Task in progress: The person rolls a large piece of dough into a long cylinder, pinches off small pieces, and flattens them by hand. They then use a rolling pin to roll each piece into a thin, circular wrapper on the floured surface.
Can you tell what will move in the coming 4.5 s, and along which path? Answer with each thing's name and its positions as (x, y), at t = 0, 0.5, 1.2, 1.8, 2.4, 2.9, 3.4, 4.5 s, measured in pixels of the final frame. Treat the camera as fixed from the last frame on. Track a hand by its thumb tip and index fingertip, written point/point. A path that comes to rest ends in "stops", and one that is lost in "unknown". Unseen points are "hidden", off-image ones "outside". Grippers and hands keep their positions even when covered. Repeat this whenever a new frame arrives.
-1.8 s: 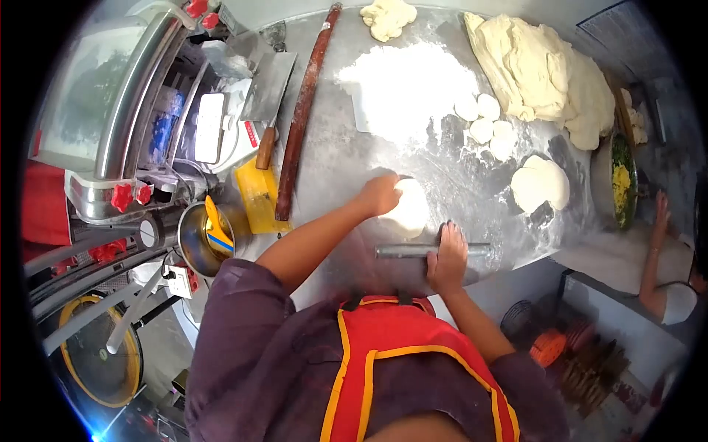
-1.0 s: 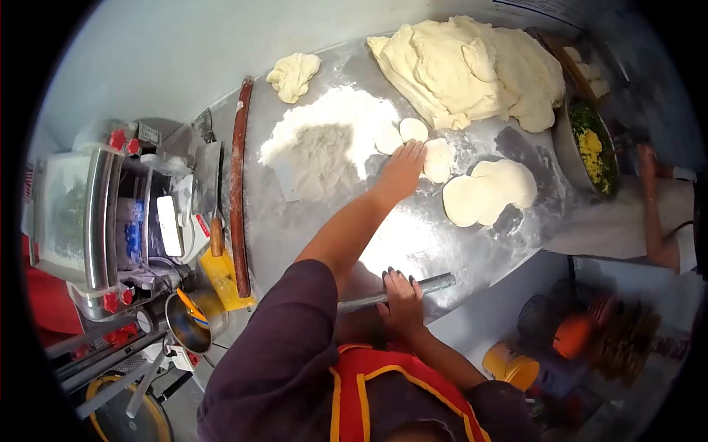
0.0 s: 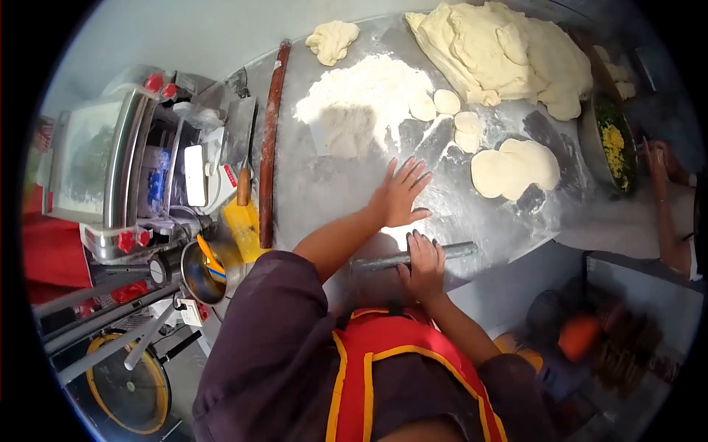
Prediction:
metal rolling pin: (414, 257) (390, 239) (401, 195) (410, 259) (412, 258) (418, 218) (416, 227) (400, 252)
round dough piece: (398, 224) (392, 234) (398, 192) (403, 201) (419, 161) (404, 222) (397, 226) (380, 217)
left hand: (427, 212)/(429, 175) (373, 245)/(367, 219) (387, 182)/(373, 148) (410, 187)/(409, 176) (412, 157)/(406, 146) (409, 207)/(407, 201) (407, 209)/(402, 205) (374, 197)/(373, 193)
right hand: (401, 265)/(410, 238) (415, 255)/(420, 234) (424, 187)/(438, 162) (436, 272)/(438, 259) (427, 267)/(435, 245) (427, 180)/(443, 164) (418, 191)/(432, 171) (405, 250)/(415, 225)

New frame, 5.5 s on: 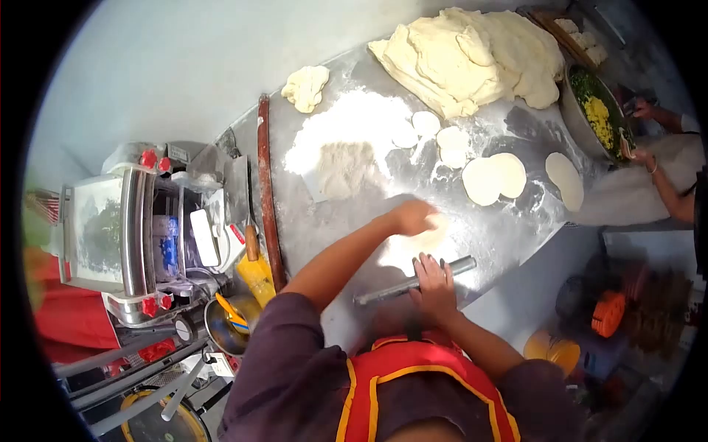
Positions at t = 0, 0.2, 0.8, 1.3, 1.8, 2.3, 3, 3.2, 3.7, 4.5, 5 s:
metal rolling pin: (416, 282) (420, 279) (417, 280) (417, 279) (401, 270) (402, 203) (426, 281) (421, 268) (416, 267) (412, 273) (413, 280)
round dough piece: (427, 230) (485, 178) stops
round dough piece: (404, 135) (405, 136) (405, 197) (403, 249) (401, 258) (403, 214) (399, 232) (406, 252) (402, 252) (390, 254) (386, 255)
left hand: (430, 227)/(434, 215) (428, 144)/(423, 128) (405, 239)/(399, 218) (426, 220)/(418, 191) (378, 272)/(362, 249) (379, 169)/(363, 143) (391, 227)/(388, 216) (400, 253)/(397, 246) (389, 247)/(388, 237) (383, 235)/(380, 230) (372, 235)/(369, 236)
right hand: (412, 290)/(418, 261) (413, 290)/(416, 263) (411, 290)/(416, 263) (412, 292)/(412, 265) (425, 274)/(433, 246) (428, 174)/(437, 150) (443, 287)/(441, 268) (422, 248)/(434, 226) (414, 246)/(424, 223) (410, 269)/(417, 243) (413, 279)/(420, 251)

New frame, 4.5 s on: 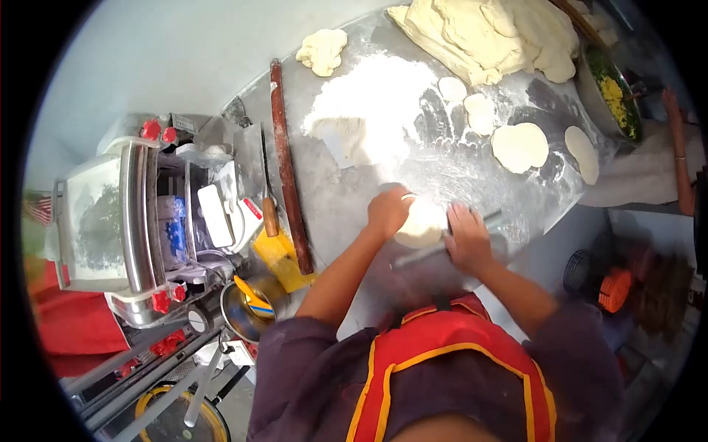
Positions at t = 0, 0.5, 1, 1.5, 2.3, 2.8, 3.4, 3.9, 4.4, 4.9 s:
metal rolling pin: (447, 241) (447, 248) (446, 249) (445, 249) (454, 251) (454, 252) (451, 253) (425, 245) (423, 189) (424, 231)
round dough piece: (419, 222) (415, 224) (415, 223) (413, 225) (512, 169) stops
round dough piece: (452, 88) (452, 88) (452, 88) (452, 88) (452, 89) (447, 144) (434, 220) (425, 231) (422, 204) (418, 212)
left hand: (415, 202)/(410, 197) (403, 202)/(399, 203) (402, 205)/(398, 202) (397, 204)/(392, 200) (463, 100)/(468, 86) (428, 198)/(434, 181) (458, 201)/(452, 169) (412, 239)/(403, 219) (403, 154)/(385, 129) (406, 243)/(386, 217)
right hand: (444, 236)/(451, 210) (446, 248)/(453, 219) (442, 249)/(449, 219) (439, 237)/(446, 211) (446, 262)/(449, 235) (448, 261)/(452, 234) (445, 263)/(450, 234) (449, 253)/(448, 234) (444, 158)/(452, 133) (444, 242)/(445, 220)

